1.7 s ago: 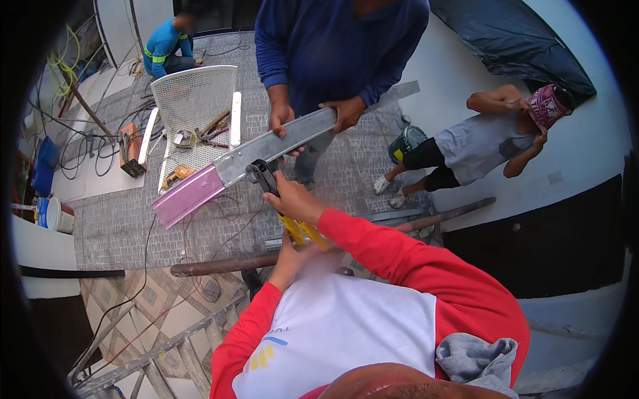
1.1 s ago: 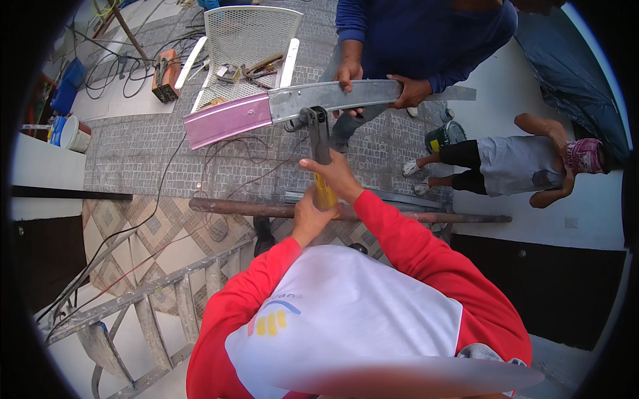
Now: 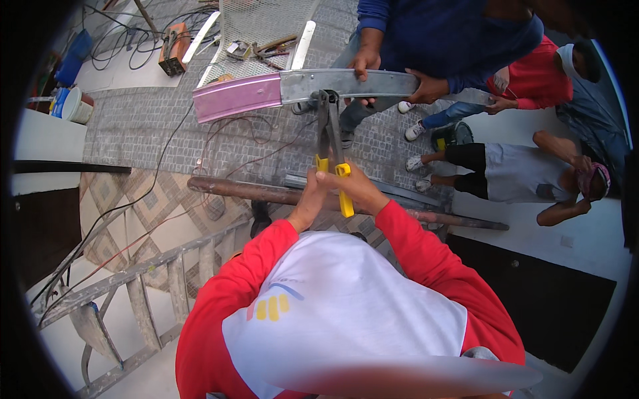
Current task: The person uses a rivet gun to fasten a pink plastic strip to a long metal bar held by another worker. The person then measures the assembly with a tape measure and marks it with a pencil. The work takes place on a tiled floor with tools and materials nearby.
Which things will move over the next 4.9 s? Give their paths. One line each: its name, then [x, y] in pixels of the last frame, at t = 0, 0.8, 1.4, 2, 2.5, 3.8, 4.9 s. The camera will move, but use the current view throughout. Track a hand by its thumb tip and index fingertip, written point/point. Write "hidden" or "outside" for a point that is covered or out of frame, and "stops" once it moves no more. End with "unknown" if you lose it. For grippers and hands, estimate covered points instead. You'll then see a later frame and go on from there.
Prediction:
rivet gun with yellow handles: [330, 148] [321, 138] [330, 137] [323, 137] [318, 135] [356, 146] [354, 153]
left hand: [321, 173]/[325, 172] [330, 195]/[318, 170] [312, 169]/[313, 166] [339, 192]/[311, 156] [321, 194]/[300, 154] [227, 259]/[224, 251] [228, 251]/[228, 247]
right hand: [321, 177]/[327, 165] [305, 166]/[319, 148] [352, 172]/[351, 157] [316, 155]/[313, 160] [297, 161]/[301, 152] [349, 156]/[347, 141] [342, 163]/[341, 146]

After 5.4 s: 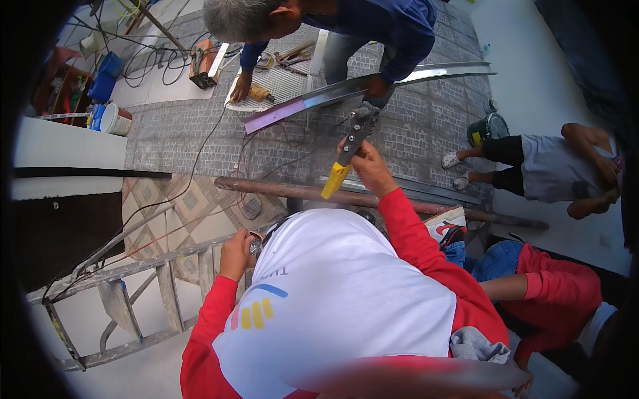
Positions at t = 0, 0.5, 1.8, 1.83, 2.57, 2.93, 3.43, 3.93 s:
rivet gun with yellow handles: [349, 150] [339, 147] [358, 143] [357, 143] [370, 154] [378, 153] [385, 174] [375, 180]
left hand: [251, 236]/[246, 233] [329, 112]/[327, 105] [377, 142]/[352, 74] [374, 142]/[348, 74] [382, 144]/[363, 75] [384, 152]/[369, 81] [276, 190]/[271, 168] [273, 195]/[265, 178]
right hand: [345, 158]/[343, 145] [336, 157]/[334, 146] [339, 157]/[349, 140] [340, 160]/[349, 142] [354, 172]/[349, 143] [362, 168]/[355, 149] [379, 176]/[378, 164] [368, 184]/[368, 175]

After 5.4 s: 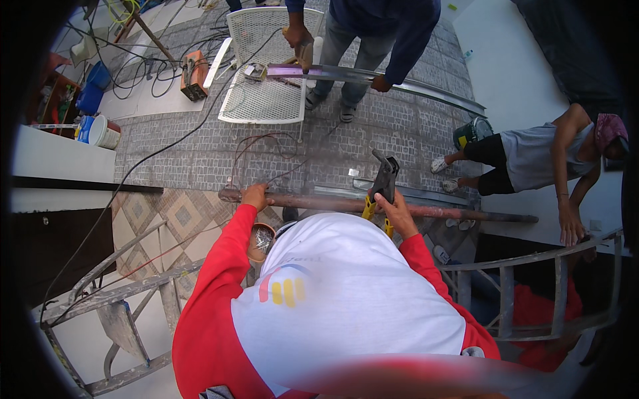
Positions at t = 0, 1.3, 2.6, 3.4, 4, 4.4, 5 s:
rivet gun with yellow handles: [382, 193] [380, 189] [380, 189] [379, 189] [373, 192] [373, 193] [371, 200]
left hand: [273, 203]/[266, 186] [273, 202]/[266, 186] [272, 201]/[266, 184] [278, 190]/[270, 174] outside [241, 318]/[270, 205] [264, 181]/[251, 155]
right hand: [376, 196]/[375, 186] [375, 194]/[374, 185] [374, 194]/[373, 184] [373, 194]/[373, 184] [366, 198]/[365, 192] [368, 194]/[369, 183] [364, 200]/[363, 193]

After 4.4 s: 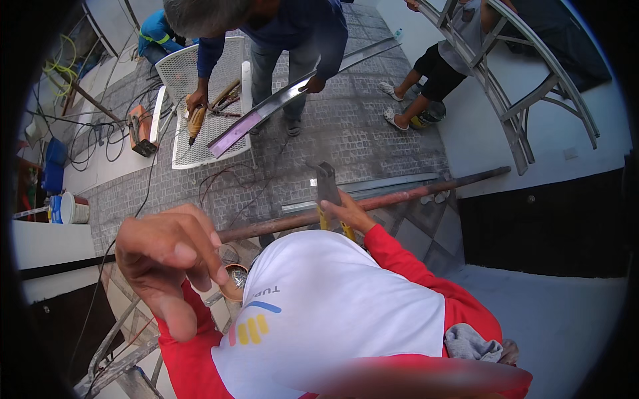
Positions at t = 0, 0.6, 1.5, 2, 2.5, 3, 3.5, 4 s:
rivet gun with yellow handles: [329, 199] [330, 207] [335, 206] [334, 202] [332, 199] [333, 192] [318, 181] [281, 187]
long metal bar with pink strip: [305, 85] [305, 85] [305, 85] [305, 85] [305, 85] [305, 85] [281, 100] [272, 120]
left hand: [184, 358]/[175, 259] [207, 225]/[189, 205] [215, 219]/[199, 198] [215, 210]/[203, 193] [253, 233]/[244, 212] [264, 221]/[256, 197] [245, 175]/[231, 147] [222, 176]/[214, 166]
right hand: [324, 202]/[324, 190] [323, 209]/[321, 202] [328, 210]/[326, 203] [327, 206]/[325, 198] [327, 204]/[325, 198] [328, 192]/[325, 191] [318, 179]/[310, 178] [280, 176]/[270, 184]

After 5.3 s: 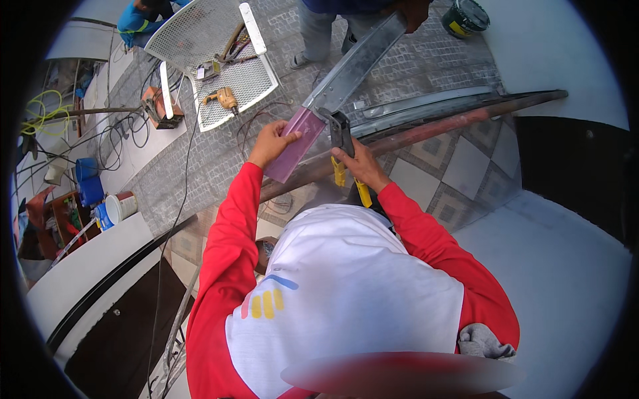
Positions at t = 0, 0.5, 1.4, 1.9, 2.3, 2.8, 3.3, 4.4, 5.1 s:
rivet gun with yellow handles: [345, 153] [348, 150] [373, 173] [377, 166] [373, 165] [377, 159] [375, 157] [374, 163] [370, 158]
long metal bar with pink strip: [339, 85] [342, 84] [364, 108] stops
left hand: [300, 135]/[296, 130] [309, 135]/[301, 129] [343, 160]/[336, 149] [389, 194]/[382, 185] [404, 198]/[396, 178] [404, 186]/[396, 175] [379, 175]/[393, 170] [406, 197]/[391, 179] [380, 180]/[388, 174]
right hand: [333, 149]/[339, 141] [329, 147]/[344, 147] [351, 168]/[366, 172] [351, 163]/[368, 160] [350, 158]/[366, 165] [355, 161]/[369, 160] [361, 171]/[370, 158] [367, 183]/[378, 178] [384, 195]/[383, 172]

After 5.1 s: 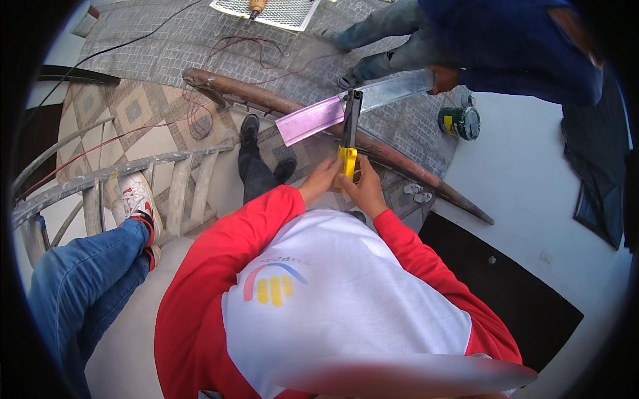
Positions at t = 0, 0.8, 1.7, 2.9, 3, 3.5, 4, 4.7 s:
rivet gun with yellow handles: [349, 135] [348, 140] [363, 152] [391, 179] [387, 178] [374, 161] [392, 149] [400, 137]
left hand: [339, 159]/[344, 162] [359, 183]/[350, 169] [329, 186]/[316, 170] [227, 224]/[227, 218] [228, 226]/[227, 221] [376, 157]/[381, 151] [378, 152]/[373, 146] [379, 130]/[375, 122]
right hand: [340, 172]/[352, 153] [336, 149]/[336, 156] [348, 178]/[351, 155] [382, 175]/[379, 171] [377, 175]/[376, 170] [371, 161]/[368, 155] [373, 147]/[369, 141] [373, 141]/[374, 127]

